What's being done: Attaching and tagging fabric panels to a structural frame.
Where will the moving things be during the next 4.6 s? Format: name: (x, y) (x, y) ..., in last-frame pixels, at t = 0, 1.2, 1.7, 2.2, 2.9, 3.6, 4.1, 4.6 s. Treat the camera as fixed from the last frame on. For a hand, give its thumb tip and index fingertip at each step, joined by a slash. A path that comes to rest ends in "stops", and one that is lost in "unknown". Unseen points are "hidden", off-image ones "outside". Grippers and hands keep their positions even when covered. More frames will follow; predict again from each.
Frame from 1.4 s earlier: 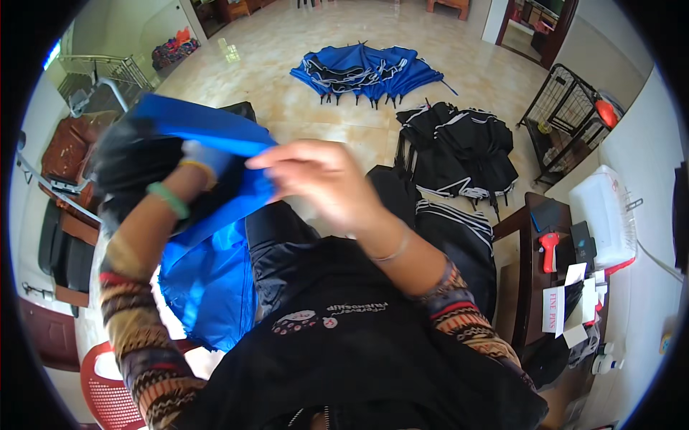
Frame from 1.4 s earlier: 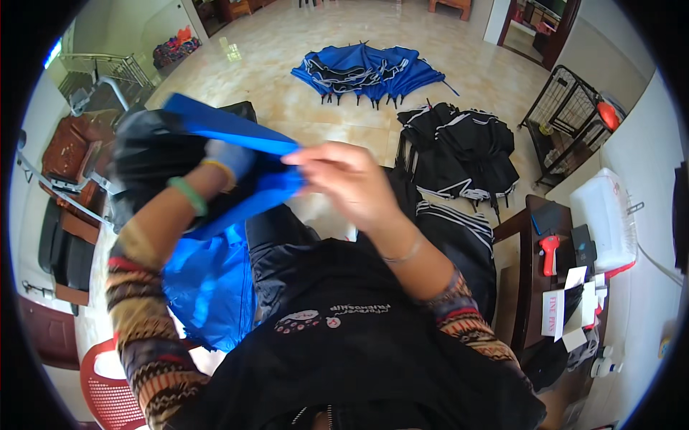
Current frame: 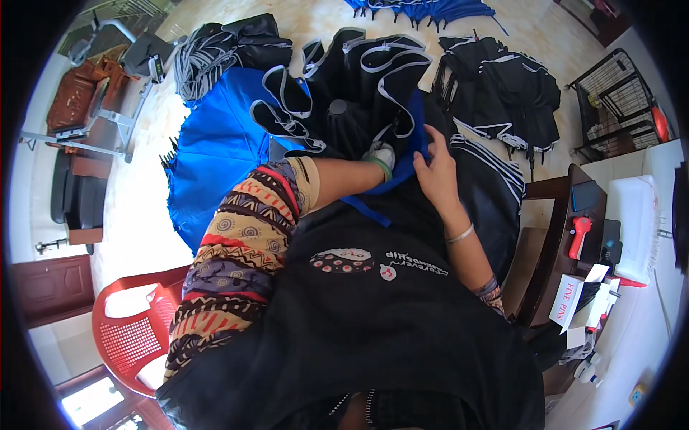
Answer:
blue and black double-layer umbrella: (350, 118) (329, 92) (328, 97) (335, 96) (338, 94) (339, 106) (344, 87) (331, 89)
left hand: (426, 147)/(441, 144) (358, 142)/(361, 128) (381, 159)/(378, 156) (385, 165)/(382, 165) (289, 130)/(324, 157) (252, 146)/(274, 177) (334, 141)/(320, 99) (331, 145)/(339, 124)
right hand: (414, 151)/(425, 130) (382, 147)/(375, 135) (394, 152)/(389, 145) (401, 161)/(394, 153) (411, 122)/(409, 117) (378, 105)/(375, 99) (339, 149)/(336, 140) (362, 153)/(354, 138)

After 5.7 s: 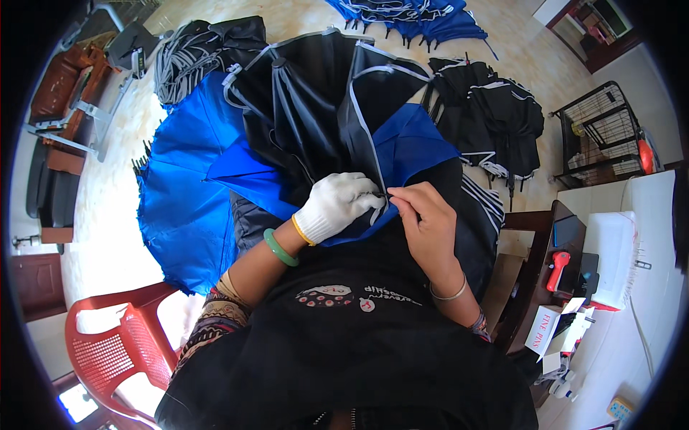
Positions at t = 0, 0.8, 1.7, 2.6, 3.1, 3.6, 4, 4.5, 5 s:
blue and black double-layer umbrella: (323, 129) (330, 123) (356, 112) (332, 124) (316, 139) (318, 118) (314, 117) (317, 125) (333, 138)
left hand: (374, 199)/(372, 196) (252, 151)/(291, 159) (222, 110)/(248, 118) (275, 222)/(287, 214) (285, 228)/(287, 230) (269, 209)/(268, 225) (259, 208)/(258, 219) (354, 207)/(343, 150) (380, 210)/(371, 205)
right hand: (396, 200)/(393, 191) (404, 153)/(400, 149) (313, 203)/(302, 208) (377, 180)/(369, 166) (367, 106)/(355, 91) (392, 84)/(392, 68) (388, 84)/(383, 69) (340, 199)/(326, 196) (396, 214)/(390, 201)

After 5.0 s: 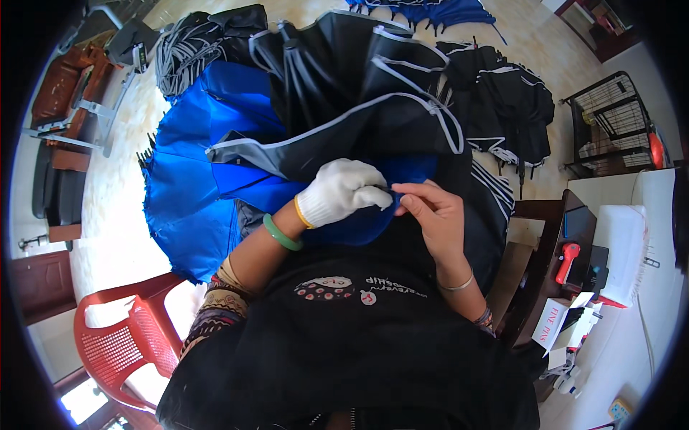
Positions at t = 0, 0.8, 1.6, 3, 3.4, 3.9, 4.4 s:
blue and black double-layer umbrella: (336, 124) (333, 125) (336, 118) (319, 122) (328, 123) (318, 119) (311, 104)
left hand: (386, 197)/(377, 193) (394, 212)/(381, 201) (366, 192)/(355, 186) (241, 173)/(252, 152) (236, 160)/(274, 153) (245, 127)/(259, 132) (324, 150)/(322, 138)
right hand: (402, 202)/(396, 188) (414, 218)/(407, 206) (392, 203)/(396, 197) (470, 130)/(461, 119) (384, 93)/(378, 83) (318, 161)/(319, 159) (330, 191)/(335, 188)

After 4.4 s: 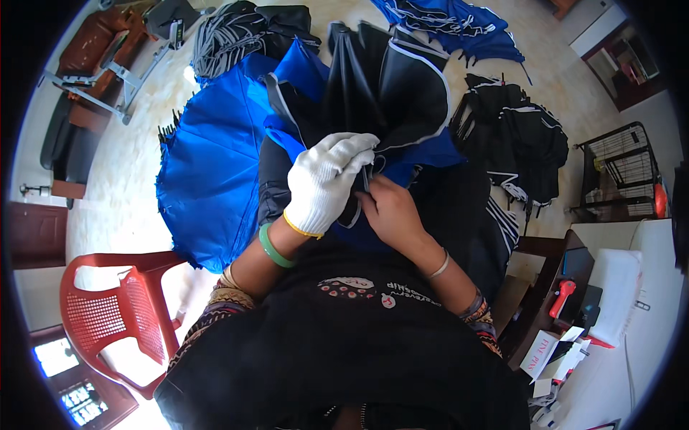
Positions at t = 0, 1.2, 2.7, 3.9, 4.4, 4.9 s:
blue and black double-layer umbrella: (361, 113) (376, 134) (368, 134) (359, 122) (363, 126) (374, 123)
left hand: (368, 157)/(369, 146) (400, 194)/(414, 184) (405, 218)/(398, 213) (276, 169)/(290, 176) (262, 133)/(297, 163) (364, 190)/(355, 139)
right hand: (360, 197)/(366, 195) (407, 209)/(404, 199) (433, 236)/(425, 226) (472, 150)/(472, 139) (355, 166)/(349, 158) (355, 191)/(354, 181)

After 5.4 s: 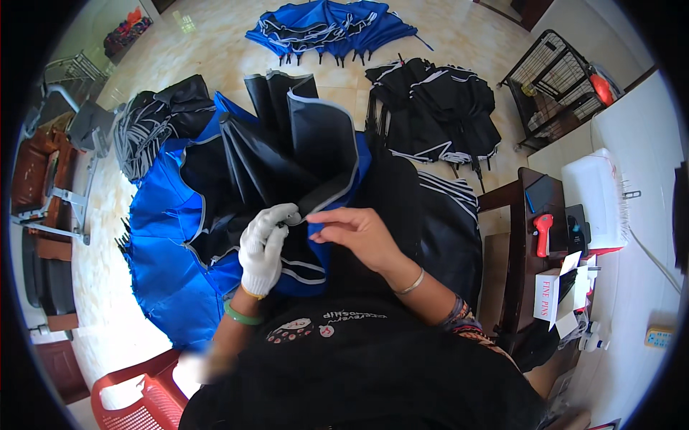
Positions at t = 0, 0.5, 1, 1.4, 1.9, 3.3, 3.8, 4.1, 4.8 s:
blue and black double-layer umbrella: (274, 177) (270, 185) (265, 190) (268, 192) (260, 191) (276, 181) (258, 188) (254, 185) (257, 193)
left hand: (283, 229)/(290, 213) (323, 230)/(325, 225) (329, 238)/(330, 233) (337, 250)/(340, 242) (300, 234)/(319, 248) (181, 237)/(210, 235) (299, 256)/(263, 225) (291, 242)/(287, 218) (325, 246)/(324, 239)
right hand: (319, 232)/(309, 223) (342, 238)/(339, 230) (353, 239)/(349, 234) (356, 241)/(362, 238) (358, 196)/(360, 194) (267, 249)/(261, 239) (287, 257)/(284, 251) (310, 234)/(303, 229) (343, 235)/(335, 231)

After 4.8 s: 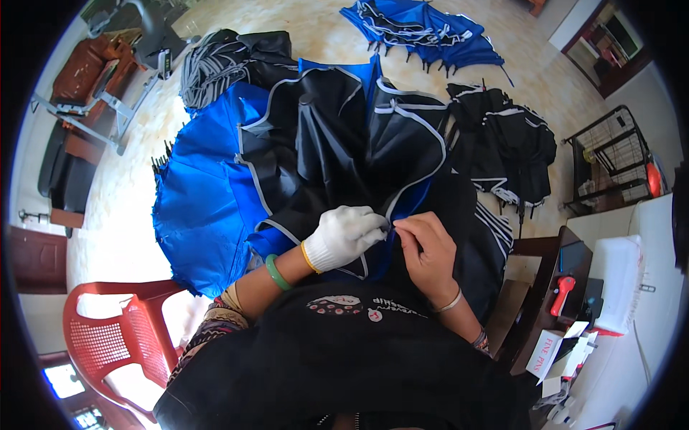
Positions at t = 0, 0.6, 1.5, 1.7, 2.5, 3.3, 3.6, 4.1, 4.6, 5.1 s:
blue and black double-layer umbrella: (334, 159) (341, 156) (356, 152) (362, 152) (348, 146) (358, 156) (353, 160) (353, 158) (354, 145) (354, 140)
left hand: (378, 233)/(380, 226) (386, 237)/(381, 230) (271, 171)/(295, 196) (269, 174)/(293, 212) (358, 233)/(350, 181) (399, 228)/(398, 225) (404, 224)/(404, 223) (402, 231)/(397, 226) (263, 162)/(298, 195) (248, 163)/(284, 185)
right hand: (404, 228)/(401, 221) (402, 249)/(407, 237) (485, 170)/(486, 160) (459, 143)/(459, 129) (338, 243)/(332, 234) (420, 225)/(416, 216) (427, 223)/(422, 211) (421, 234)/(416, 221) (457, 186)/(432, 187) (454, 169)/(441, 163)

